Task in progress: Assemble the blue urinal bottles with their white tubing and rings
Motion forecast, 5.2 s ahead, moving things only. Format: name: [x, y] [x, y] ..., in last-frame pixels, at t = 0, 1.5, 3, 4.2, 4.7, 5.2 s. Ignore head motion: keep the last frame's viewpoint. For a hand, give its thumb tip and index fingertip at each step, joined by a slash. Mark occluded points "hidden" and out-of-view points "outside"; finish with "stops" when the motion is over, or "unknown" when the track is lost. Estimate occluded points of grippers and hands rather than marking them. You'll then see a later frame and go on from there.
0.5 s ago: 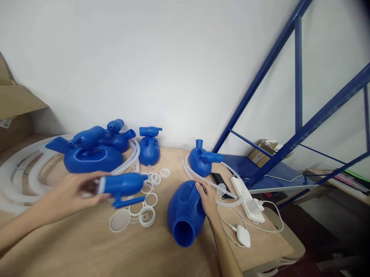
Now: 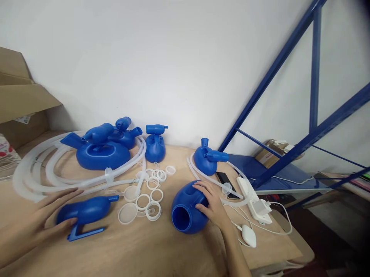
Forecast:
blue funnel with white rim: hidden [84, 208] hidden [195, 183] stops
white plastic ring: hidden [173, 185] [174, 169] stops
white tube with cap: [140, 154] [140, 154] [140, 154] [140, 154] [143, 149] [145, 142]
right hand: [195, 200]/[192, 185] [190, 197]/[196, 189] [189, 192]/[196, 187] [198, 191]/[199, 185] stops

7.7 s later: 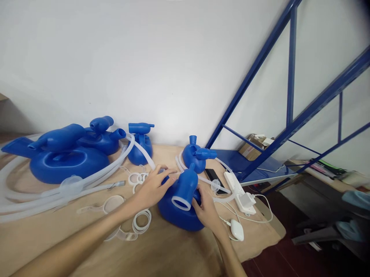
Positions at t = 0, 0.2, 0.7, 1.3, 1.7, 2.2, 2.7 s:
left hand: [173, 176]/[177, 172] [176, 174]/[173, 181] [166, 179]/[173, 167] [169, 182]/[172, 182] [172, 179]/[173, 181] [167, 181]/[172, 181] [168, 183]/[168, 186]

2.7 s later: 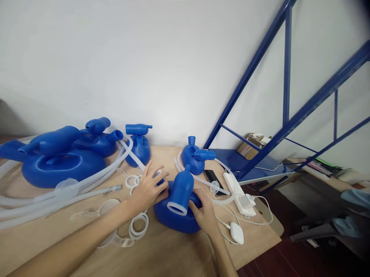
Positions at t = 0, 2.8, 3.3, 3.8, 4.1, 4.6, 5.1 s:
blue urinal bottle: [176, 216] [225, 144] [270, 130] [252, 149] [240, 160] [200, 198] [178, 210]
blue funnel with white rim: [181, 192] [275, 157] [308, 128] [301, 153] [296, 172] [219, 176] [187, 186]
white plastic ring: hidden hidden hidden hidden hidden [184, 159] [163, 169]
white tube with cap: [128, 146] [163, 80] [167, 72] [180, 88] [160, 82] [140, 114] [83, 181]
white corrugated tubing: [32, 212] outside outside outside outside outside outside
left hand: [166, 185]/[166, 187] outside [14, 136]/outside [32, 164]/outside [12, 168]/outside [1, 144]/outside [74, 177]/[80, 172]
right hand: [187, 197]/[187, 188] [247, 151]/[240, 152] [304, 149]/[298, 135] unknown

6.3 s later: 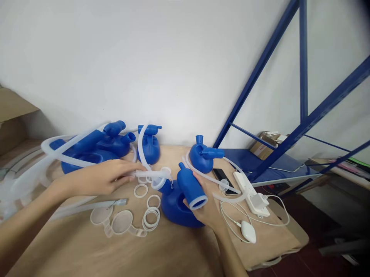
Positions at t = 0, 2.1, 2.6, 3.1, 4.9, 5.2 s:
blue urinal bottle: [179, 206] [170, 217] stops
blue funnel with white rim: [191, 188] hidden hidden [192, 200] [190, 197] [188, 198]
white tube with cap: [72, 160] [59, 171] [40, 176] [57, 172] [78, 175] [73, 171]
left hand: [132, 177]/[143, 175] [157, 219]/[153, 215] [146, 184]/[152, 181] [153, 196]/[150, 190] [163, 181]/[154, 205] [162, 177]/[147, 204]

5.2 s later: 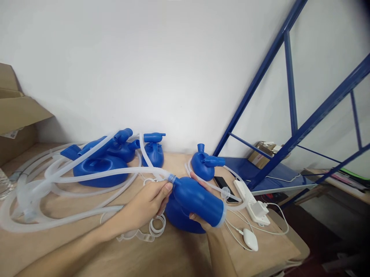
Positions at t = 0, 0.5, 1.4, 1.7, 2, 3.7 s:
blue urinal bottle: [182, 217] [182, 217] [182, 217] [189, 213] [192, 218] [157, 140]
blue funnel with white rim: [198, 201] [199, 196] [201, 189] [197, 170] [202, 179] [203, 137]
white tube with cap: [104, 173] [101, 172] [89, 198] [99, 201] [106, 211] [73, 195]
left hand: [177, 181]/[163, 205] [175, 179]/[165, 202] [174, 191]/[177, 186] [183, 182]/[179, 186] [192, 196]/[185, 196] [47, 170]/[44, 168]

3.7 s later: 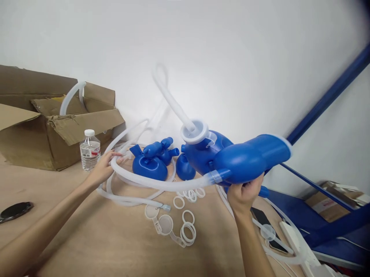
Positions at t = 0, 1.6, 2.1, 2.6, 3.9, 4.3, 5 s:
blue urinal bottle: [208, 154] hidden [208, 169] [210, 172] stops
blue funnel with white rim: [251, 159] hidden [224, 164] [226, 172] stops
white tube with cap: [142, 181] [207, 98] [202, 95] [191, 101] [187, 104] stops
blue urinal bottle: [246, 189] [246, 189] [246, 189] [246, 189] [239, 209] [248, 221] [230, 226]
blue funnel attachment: [262, 192] [262, 192] [262, 192] [262, 192] [261, 200] [276, 218] [253, 213]
white plastic ring: [179, 202] [179, 202] [179, 202] [179, 202] hidden [196, 187] [194, 181]
coiled white tube with cap: [277, 256] [277, 256] [277, 256] [277, 256] outside outside outside
left hand: [125, 159]/[121, 157] [186, 146]/[188, 139] [180, 150]/[188, 143] [172, 154]/[176, 149] unknown

